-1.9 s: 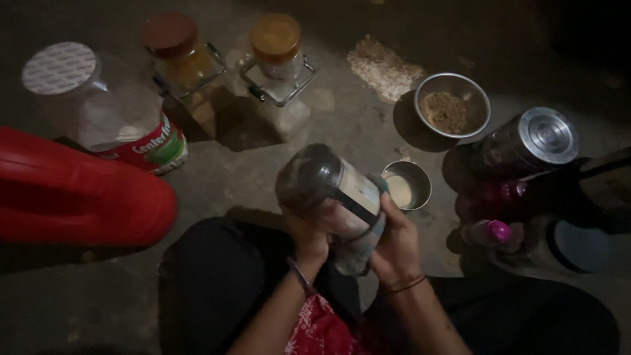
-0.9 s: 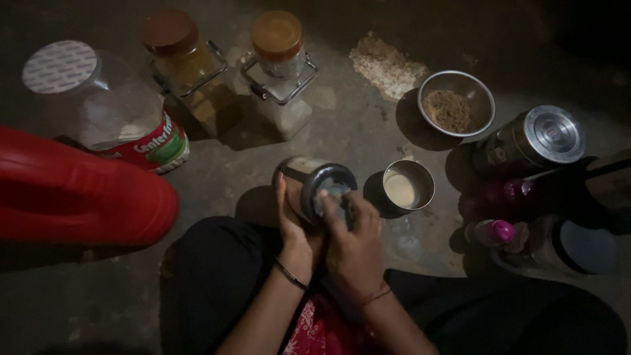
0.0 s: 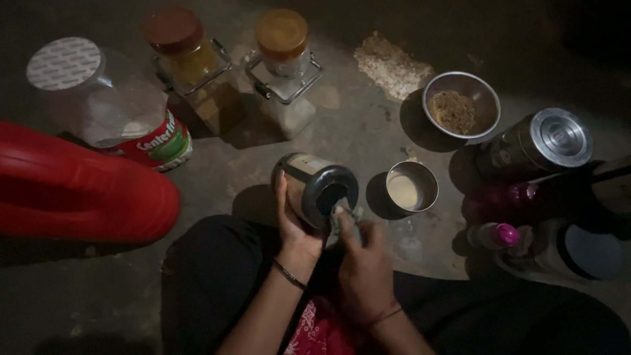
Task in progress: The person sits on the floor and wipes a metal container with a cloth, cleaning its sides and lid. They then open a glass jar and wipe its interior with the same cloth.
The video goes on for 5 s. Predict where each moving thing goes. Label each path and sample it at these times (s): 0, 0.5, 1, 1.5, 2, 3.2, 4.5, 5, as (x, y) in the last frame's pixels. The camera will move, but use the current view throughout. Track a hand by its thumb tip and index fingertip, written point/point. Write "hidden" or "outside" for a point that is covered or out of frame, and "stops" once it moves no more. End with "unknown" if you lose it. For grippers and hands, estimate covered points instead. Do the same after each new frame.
blue-grey patterned cloth: (344, 223) (342, 214) (359, 205) (354, 200) (356, 201) (356, 209) (338, 234) (343, 241)
left hand: (276, 183)/(305, 172) (281, 176)/(315, 168) (291, 176)/(318, 169) (289, 178)/(317, 173) (291, 179)/(313, 171) (282, 176)/(307, 167) (281, 179)/(305, 172) (283, 178)/(296, 163)
right hand: (349, 242)/(335, 206) (349, 236)/(332, 203) (362, 219)/(368, 175) (351, 227)/(353, 183) (355, 228)/(359, 183) (352, 239)/(354, 192) (342, 257)/(343, 213) (358, 245)/(351, 223)

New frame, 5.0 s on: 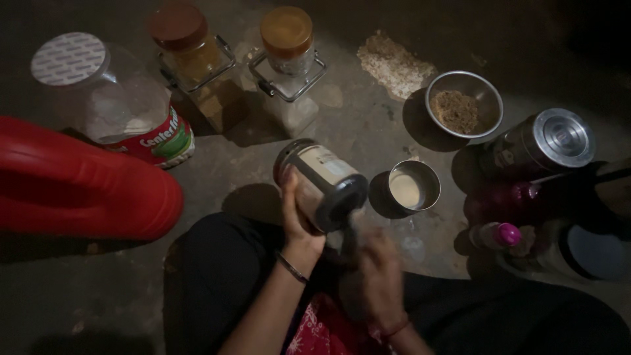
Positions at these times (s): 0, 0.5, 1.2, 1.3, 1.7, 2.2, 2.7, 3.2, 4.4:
labelled jar with dark metal lid: (320, 184) (326, 184) (332, 200) (330, 199) (317, 187) (316, 182) (338, 209) (326, 193) (333, 192)
blue-grey patterned cloth: (347, 242) (362, 201) (366, 203) (363, 202) (345, 204) (343, 202) (375, 242) (341, 197) (348, 193)
left hand: (288, 176)/(302, 162) (324, 196)/(309, 174) (328, 201)/(303, 165) (326, 202)/(300, 166) (303, 187)/(289, 165) (296, 189)/(296, 160) (313, 221)/(313, 162) (313, 190)/(301, 160) (315, 192)/(315, 175)
right hand: (361, 245)/(356, 223) (317, 244)/(329, 205) (339, 194)/(363, 159) (334, 205)/(361, 163) (309, 256)/(308, 221) (309, 245)/(305, 210) (378, 178)/(353, 177) (330, 234)/(339, 189) (334, 228)/(345, 185)

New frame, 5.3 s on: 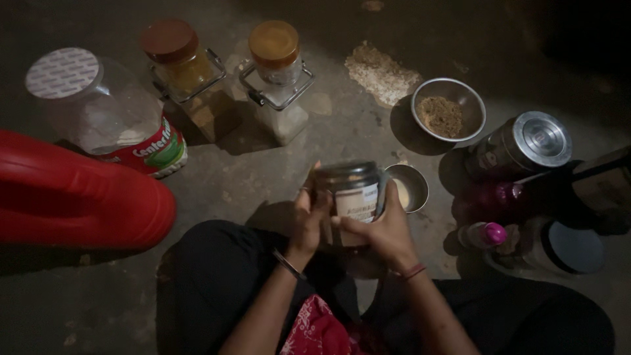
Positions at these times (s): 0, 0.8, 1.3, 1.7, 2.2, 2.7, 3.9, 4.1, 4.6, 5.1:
labelled jar with dark metal lid: (349, 204) (326, 198) (331, 211) (316, 196) (317, 212) (344, 202) (325, 197) (325, 198) (340, 211) (331, 202)
blue-grey patterned cloth: (380, 207) (345, 188) (365, 194) (336, 216) (355, 238) (375, 223) (342, 187) (343, 183) (374, 230) (364, 186)
left hand: (324, 194)/(319, 168) (306, 199)/(310, 166) (308, 203)/(311, 170) (278, 189)/(298, 174) (273, 210)/(305, 189) (326, 205)/(323, 184) (331, 209)/(329, 196) (325, 204)/(327, 188) (331, 209)/(329, 186) (323, 203)/(321, 182)
right hand: (338, 220)/(371, 179) (318, 218)/(347, 175) (362, 206)/(371, 190) (319, 241)/(320, 212) (369, 194)/(341, 190) (392, 193)/(375, 178) (339, 200)/(362, 158) (341, 196)/(362, 159) (382, 182)/(360, 191) (345, 225)/(362, 188)

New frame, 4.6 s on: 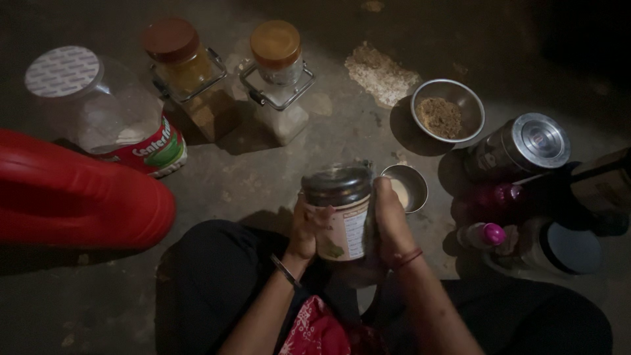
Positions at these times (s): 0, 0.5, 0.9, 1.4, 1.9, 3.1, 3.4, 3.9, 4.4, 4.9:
labelled jar with dark metal lid: (340, 212) (331, 203) (344, 207) (339, 211) (351, 217) (343, 226) (352, 226) (378, 214) (343, 214) (344, 213)
blue-grey patterned cloth: (374, 232) (364, 187) (382, 216) (368, 183) (361, 179) (365, 206) (368, 208) (394, 201) (349, 201) (362, 187)
left hand: (331, 211)/(329, 187) (323, 205)/(320, 183) (345, 222)/(335, 186) (355, 213)/(346, 181) (365, 247)/(344, 185) (168, 200)/(186, 190) (256, 228)/(235, 194) (384, 248)/(368, 184) (353, 235)/(339, 188) (345, 223)/(336, 177)
right hand: (382, 183)/(360, 192) (345, 226)/(362, 189) (397, 211)/(376, 207) (324, 215)/(327, 176) (369, 172)/(367, 158) (341, 231)/(367, 181) (349, 233)/(376, 183) (369, 216)/(405, 178) (332, 211)/(343, 175) (358, 191)/(372, 171)

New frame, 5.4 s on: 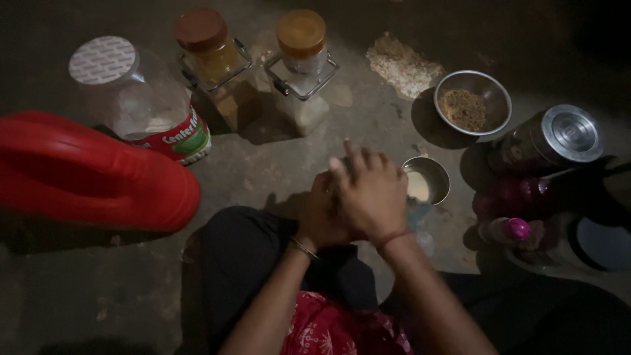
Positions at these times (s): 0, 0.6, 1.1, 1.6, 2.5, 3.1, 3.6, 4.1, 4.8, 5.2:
labelled jar with dark metal lid: (347, 199) (350, 192) (353, 204) (363, 203) (353, 196) (353, 186) (358, 189) (348, 196) (359, 192) (353, 189)
blue-grey patterned cloth: (411, 210) (357, 186) (360, 170) (387, 189) (353, 184) (366, 186) (392, 196) (349, 180) (371, 184) (352, 177)
left hand: (366, 214)/(346, 169) (358, 200)/(340, 160) (365, 228)/(345, 172) (367, 232)/(355, 171) (361, 210)/(340, 169) (356, 200)/(342, 163) (370, 214)/(348, 161) (353, 199)/(340, 166) (367, 207)/(343, 162) (353, 203)/(336, 171)
right hand: (338, 167)/(352, 140) (358, 190)/(366, 160) (378, 159)/(379, 157) (406, 166)/(402, 167) (368, 170)/(384, 151) (350, 213)/(357, 188) (387, 195)/(396, 174) (337, 192)/(363, 152) (386, 197)/(394, 177) (343, 206)/(355, 169)

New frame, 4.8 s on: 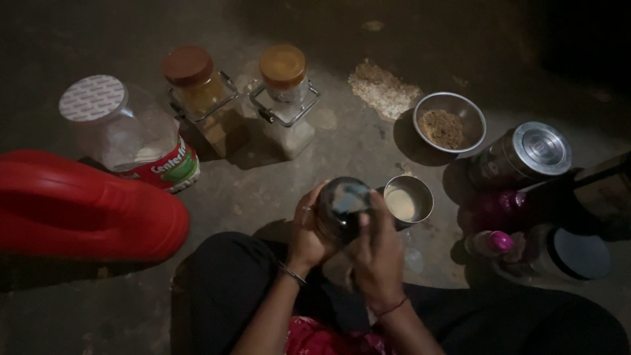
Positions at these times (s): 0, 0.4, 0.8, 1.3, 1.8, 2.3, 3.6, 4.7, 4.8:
labelled jar with dark metal lid: (343, 210) (338, 207) (339, 211) (341, 209) (342, 217) (334, 214) (328, 209) (330, 202) (325, 204)
blue-grey patterned cloth: (353, 202) (334, 197) (347, 251) (337, 195) (352, 252) (342, 198) (336, 194) (326, 190) (328, 184)
left hand: (351, 224)/(326, 182) (339, 220)/(321, 190) (342, 223)/(331, 185) (338, 217)/(324, 189) (338, 216)/(340, 192) (333, 217)/(320, 187) (322, 209)/(319, 185) (337, 212)/(311, 177) (337, 215)/(315, 179)
right hand: (367, 215)/(375, 194) (327, 225)/(336, 189) (360, 194)/(368, 169) (325, 224)/(339, 189) (365, 176)/(362, 174) (328, 226)/(350, 190) (311, 209)/(348, 171) (317, 214)/(330, 177) (320, 208)/(336, 170)

